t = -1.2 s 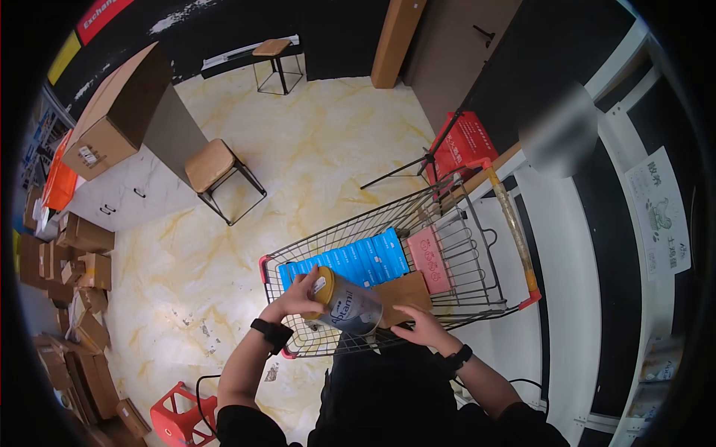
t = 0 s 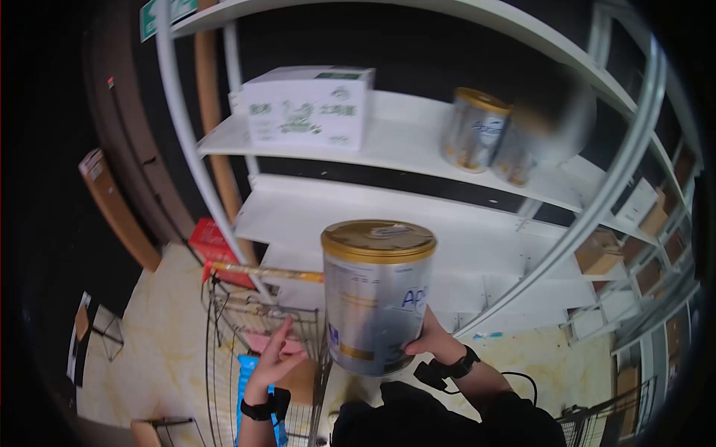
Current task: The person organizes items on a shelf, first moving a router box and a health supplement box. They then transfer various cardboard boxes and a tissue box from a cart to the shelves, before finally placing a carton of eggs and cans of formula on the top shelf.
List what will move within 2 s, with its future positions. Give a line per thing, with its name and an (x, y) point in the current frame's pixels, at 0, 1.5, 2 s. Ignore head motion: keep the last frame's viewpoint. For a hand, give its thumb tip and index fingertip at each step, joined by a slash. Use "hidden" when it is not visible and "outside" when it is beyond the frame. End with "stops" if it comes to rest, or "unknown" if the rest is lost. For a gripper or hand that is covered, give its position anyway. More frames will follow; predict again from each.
silver formula can with gold lid: (377, 296) (522, 74) (510, 77)
left hand: (305, 358)/(288, 321) (342, 373)/(330, 363) (319, 401)/(308, 394)
right hand: (401, 351)/(392, 289) (518, 97)/(529, 91) (438, 186)/(438, 164)

